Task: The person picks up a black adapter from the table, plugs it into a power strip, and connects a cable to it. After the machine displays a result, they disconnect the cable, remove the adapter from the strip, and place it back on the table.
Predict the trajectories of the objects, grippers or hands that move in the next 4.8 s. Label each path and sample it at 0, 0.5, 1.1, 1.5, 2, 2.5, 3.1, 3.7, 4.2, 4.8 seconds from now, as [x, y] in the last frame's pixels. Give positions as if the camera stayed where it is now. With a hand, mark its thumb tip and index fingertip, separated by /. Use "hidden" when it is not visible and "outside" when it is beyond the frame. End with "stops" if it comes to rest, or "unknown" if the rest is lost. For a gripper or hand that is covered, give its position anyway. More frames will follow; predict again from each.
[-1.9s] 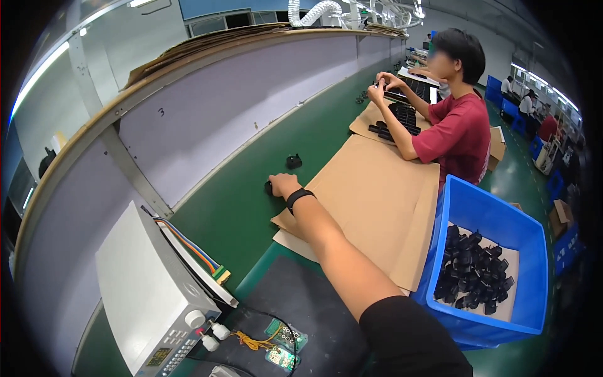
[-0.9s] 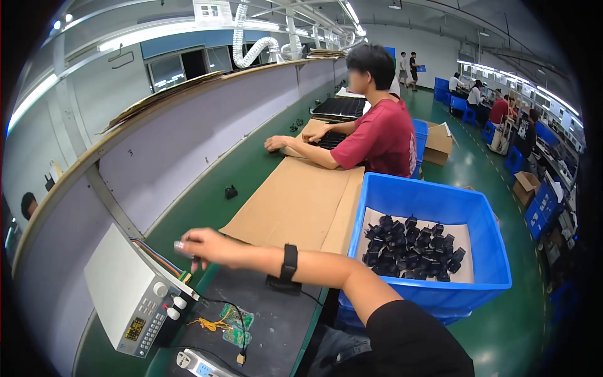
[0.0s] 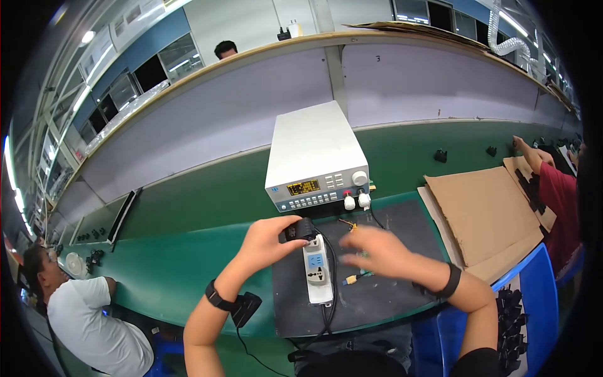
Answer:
black power adapter: [300, 231] [313, 233] [313, 234] [310, 236] [308, 241] [317, 240] [317, 231] stops
black power adapter: [440, 156] [440, 156] [440, 156] [440, 156] [418, 160] [423, 129] [327, 254] [321, 267] stops
black cable with yellow USB plug: [350, 280] [345, 245] [332, 231] [336, 231] [336, 231] [336, 231] [336, 231] [333, 233] [332, 235] [331, 237]
left hand: [305, 244]/[300, 221] [315, 245]/[314, 225] [316, 248]/[316, 228] [313, 251]/[311, 229] [312, 251]/[306, 232] [321, 250]/[317, 230] [320, 270]/[326, 236] [321, 279]/[317, 259] [317, 266]/[314, 235] [321, 270]/[317, 238]
right hand: [344, 264]/[346, 246] [348, 252]/[349, 246] [330, 238]/[329, 229] [385, 289]/[375, 277] [424, 161]/[423, 147] [421, 136]/[427, 126] [337, 240]/[330, 256] [343, 248]/[341, 235] [343, 239]/[337, 231] [339, 237]/[334, 229]

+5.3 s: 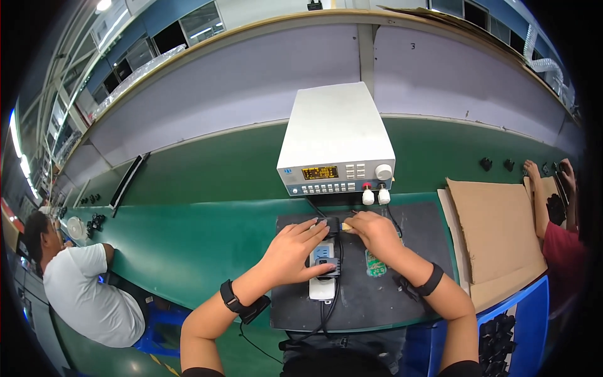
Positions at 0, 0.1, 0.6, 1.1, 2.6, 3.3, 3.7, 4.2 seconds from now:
black power adapter: [329, 226] [328, 226] [326, 228] [330, 229] [200, 191] stops
black power adapter: [486, 164] [486, 164] [486, 164] [486, 164] [486, 164] [459, 162] [464, 138] [368, 219]
black cable with yellow USB plug: [347, 226] [348, 226] [347, 227] [368, 248] [350, 268] stops
left hand: [329, 265]/[327, 230] [331, 265]/[328, 230] [331, 262]/[328, 231] [326, 245]/[323, 222] [306, 299]/[324, 269] [55, 154]/[51, 168] [262, 268]/[264, 255] [350, 233]/[366, 201]
right hand: [354, 230]/[348, 223] [354, 230]/[349, 222] [353, 232]/[350, 224] [373, 252]/[375, 251] [354, 273]/[352, 261] [457, 168]/[465, 150] [457, 138]/[462, 136] [373, 198]/[347, 215]

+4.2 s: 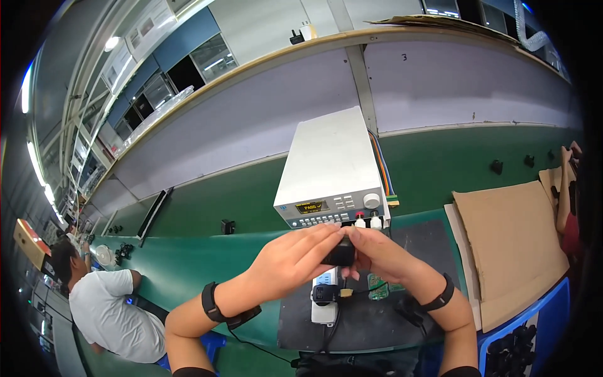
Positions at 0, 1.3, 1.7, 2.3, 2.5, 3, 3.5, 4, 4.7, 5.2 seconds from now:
black power adapter: [325, 293] [325, 293] [326, 295] [259, 209] [253, 212] [230, 221] stops
black power adapter: [339, 253] [327, 253] [324, 257] stops
black power adapter: [496, 167] [496, 167] [496, 167] [496, 167] [496, 167] [469, 172] [469, 160] [340, 298] [322, 285] [326, 293]
black cable with yellow USB plug: [346, 292] [343, 253] stops
left hand: [332, 264]/[341, 235] [322, 266]/[328, 245] [325, 307]/[325, 282] [264, 216]/[254, 207] [263, 223]/[247, 201] [292, 292]/[292, 265] [298, 294]/[296, 263] [327, 303]/[336, 282] [322, 297]/[324, 273] [323, 306]/[325, 284]
right hand: [351, 231]/[331, 247] [341, 263]/[342, 256] [353, 325]/[360, 318] [345, 342]/[347, 332] [435, 273]/[420, 260] [475, 179]/[477, 163] [460, 163]/[470, 162] [352, 282]/[348, 284] [345, 263]/[347, 251] [350, 259]/[349, 252]

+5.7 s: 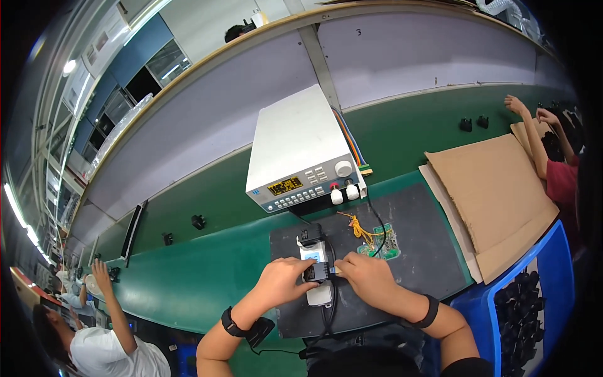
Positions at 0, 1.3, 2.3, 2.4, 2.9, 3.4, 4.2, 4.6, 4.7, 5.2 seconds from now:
black power adapter: [310, 234] [302, 231] [233, 207] [235, 204] [211, 215] stops
black power adapter: [465, 124] [465, 124] [465, 124] [465, 124] [443, 121] [436, 120] [279, 234] [299, 226] [300, 229] [305, 230]
black cable with yellow USB plug: [336, 270] [331, 263] [331, 263] [331, 263] [331, 263] [331, 263] [331, 263] [337, 260] [344, 243] [324, 229]
left hand: [315, 285]/[314, 263] [311, 244]/[304, 225] [242, 216]/[231, 206] [243, 215]/[230, 203] [263, 264]/[274, 241] [268, 261]/[278, 240] [293, 249]/[294, 220] [303, 240]/[303, 220] [299, 242]/[297, 225] [299, 245]/[300, 225]
right hand: [345, 277]/[341, 267] [340, 307]/[366, 277] [392, 261]/[389, 256] [420, 164]/[417, 165] [439, 135]/[442, 116] [434, 127]/[440, 119] [320, 224]/[314, 226] [343, 263]/[341, 254] [347, 249]/[345, 242] [326, 233]/[324, 226]

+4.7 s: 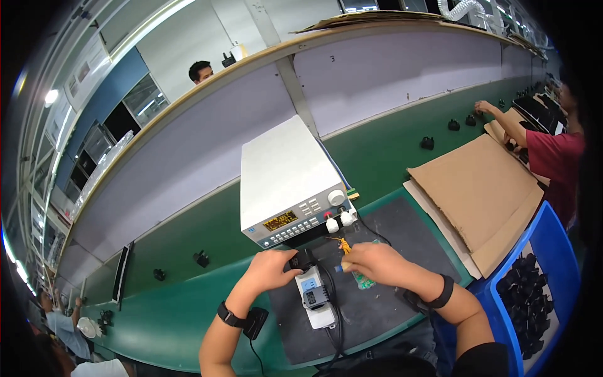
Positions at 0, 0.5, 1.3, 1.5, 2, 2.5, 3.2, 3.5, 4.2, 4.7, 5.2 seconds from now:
black power adapter: [316, 297] [316, 297] [316, 297] [316, 297] [315, 296] [231, 238] [227, 244] stops
black power adapter: [427, 143] [427, 143] [427, 143] [427, 143] [427, 143] [427, 143] [398, 133] [328, 225] [315, 294] stops
black cable with yellow USB plug: [345, 267] [322, 256] [315, 255] [320, 254] [323, 254] [323, 254] [323, 254] [323, 254] [321, 255] [338, 291] [332, 292]
left hand: [299, 273]/[294, 256] [299, 276]/[296, 256] [297, 274]/[293, 257] [297, 275]/[296, 250] [313, 309]/[308, 290] [237, 244]/[227, 236] [241, 292]/[235, 268] [313, 269]/[305, 234] [318, 304]/[315, 282] [317, 308]/[316, 285] [317, 309]/[316, 285]
right hand: [348, 272]/[345, 266] [323, 260]/[320, 253] [313, 262]/[311, 252] [319, 261]/[321, 251] [349, 313]/[349, 289] [387, 192]/[385, 187] [392, 131]/[399, 129] [329, 205]/[311, 220] [327, 262]/[322, 251] [345, 294]/[342, 288] [340, 297]/[331, 289]

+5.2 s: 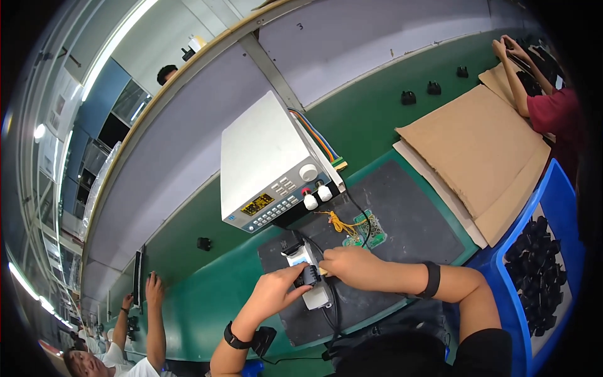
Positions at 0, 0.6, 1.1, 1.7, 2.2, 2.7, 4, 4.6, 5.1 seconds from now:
black power adapter: [291, 243] [290, 243] [224, 232] [230, 238] [227, 237] [193, 256] stops
black power adapter: [408, 98] [408, 98] [408, 98] [389, 101] [385, 101] [278, 216] [292, 238] [292, 240] [290, 244]
black cable with yellow USB plug: [323, 270] [324, 269] [324, 269] [324, 269] [324, 269] [324, 269] [329, 243] [309, 235] [308, 236]
left hand: [310, 289]/[307, 265] [298, 254]/[288, 235] [232, 237]/[220, 233] [238, 242]/[224, 236] [236, 243]/[222, 238] [256, 242]/[237, 221] [293, 252]/[296, 225] [292, 254]/[295, 226] [316, 288]/[307, 262]
right hand: [333, 274]/[324, 267] [354, 311]/[354, 282] [378, 298]/[367, 279] [394, 111]/[389, 98] [386, 106]/[390, 98] [307, 230]/[296, 203] [337, 246]/[332, 240] [313, 238]/[308, 232] [340, 291]/[347, 275]

